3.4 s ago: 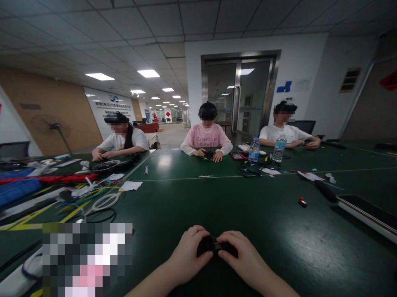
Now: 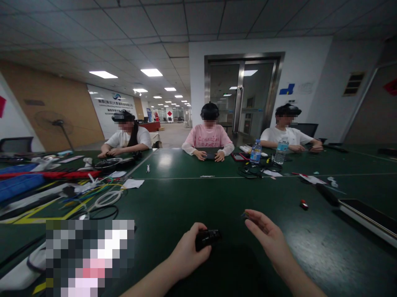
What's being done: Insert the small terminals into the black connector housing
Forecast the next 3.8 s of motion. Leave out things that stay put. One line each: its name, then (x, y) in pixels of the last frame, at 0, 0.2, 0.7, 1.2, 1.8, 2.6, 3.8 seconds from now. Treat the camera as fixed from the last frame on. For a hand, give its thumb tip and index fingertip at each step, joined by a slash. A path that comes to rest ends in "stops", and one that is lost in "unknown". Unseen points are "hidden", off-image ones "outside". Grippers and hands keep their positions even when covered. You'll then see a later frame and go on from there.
small dark terminal: (244, 216) (244, 218) (246, 216) (242, 218) (225, 238) (220, 245) (218, 242)
left hand: (207, 249)/(208, 234) (207, 248)/(207, 232) (209, 247)/(208, 226) (209, 249)/(209, 227) (211, 257)/(213, 234) (213, 255)/(213, 234) (211, 252)/(211, 231)
right hand: (245, 222)/(243, 213) (245, 219)/(243, 213) (249, 217)/(246, 211) (245, 220)/(242, 215) (227, 241)/(223, 232) (225, 256)/(216, 240) (225, 250)/(219, 241)

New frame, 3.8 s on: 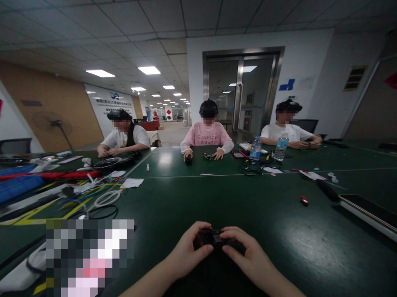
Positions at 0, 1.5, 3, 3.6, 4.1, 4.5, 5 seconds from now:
black connector housing: (210, 238) (211, 239) (211, 240) (209, 245) (209, 246) (209, 245) (209, 243)
left hand: (211, 249)/(211, 228) (211, 247)/(215, 240) (212, 253)/(212, 227) (213, 259)/(213, 236) (214, 262)/(216, 238) (214, 258)/(215, 238) (212, 256)/(215, 235)
right hand: (225, 247)/(219, 238) (224, 247)/(218, 236) (224, 250)/(219, 241) (222, 252)/(217, 243) (222, 255)/(216, 245) (221, 252)/(216, 243) (223, 254)/(216, 241)

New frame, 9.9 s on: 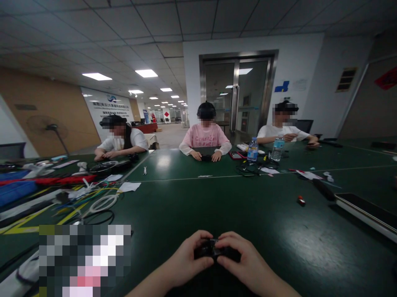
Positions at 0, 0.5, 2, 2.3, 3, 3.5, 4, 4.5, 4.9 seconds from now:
small dark terminal: (216, 250) (216, 252) (216, 252) (216, 252) (217, 250) (216, 252) (216, 250) (223, 236) (236, 221)
left hand: (212, 266)/(214, 241) (211, 265)/(214, 241) (210, 266)/(214, 241) (210, 265)/(213, 240) (209, 265)/(213, 237) (209, 264)/(213, 240) (209, 263)/(213, 240) (210, 259)/(212, 238) (210, 257)/(211, 236)
right hand: (220, 260)/(213, 249) (222, 259)/(214, 250) (220, 260)/(213, 251) (221, 260)/(212, 250) (221, 260)/(213, 250) (220, 259)/(212, 249) (219, 258)/(212, 248) (225, 241)/(220, 233) (236, 226)/(235, 215)

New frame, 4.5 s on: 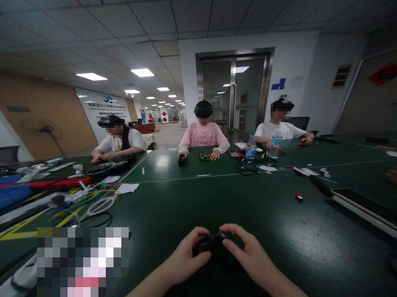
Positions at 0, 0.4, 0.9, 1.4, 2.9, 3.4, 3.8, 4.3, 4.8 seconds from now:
small dark terminal: (222, 235) (235, 219) (245, 214) (250, 213) (215, 247) (215, 245) (216, 246) (217, 245) (219, 242)
right hand: (224, 240)/(219, 232) (235, 224)/(234, 214) (248, 213)/(245, 208) (252, 211)/(245, 208) (217, 256)/(211, 244) (219, 253)/(212, 239) (223, 254)/(216, 238) (223, 252)/(217, 236) (224, 250)/(219, 231)

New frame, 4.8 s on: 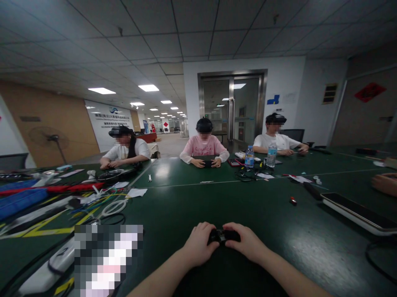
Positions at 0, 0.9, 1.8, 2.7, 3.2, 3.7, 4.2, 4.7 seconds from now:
black connector housing: (216, 236) (214, 237) (213, 238) (213, 238) (213, 239) (213, 238) (213, 234) (213, 229)
small dark terminal: (223, 238) (222, 238) (223, 239) (222, 240) (222, 240) (222, 238) (232, 222) (239, 216)
left hand: (217, 245)/(218, 232) (216, 249)/(218, 234) (215, 248)/(218, 234) (215, 249)/(219, 234) (215, 249)/(216, 234) (215, 248)/(218, 234) (212, 243)/(215, 228) (213, 240)/(214, 223)
right hand: (228, 244)/(222, 228) (227, 248)/(220, 236) (227, 245)/(221, 237) (226, 247)/(220, 239) (226, 248)/(220, 238) (225, 243)/(220, 237) (233, 226)/(230, 219) (240, 219)/(239, 212)

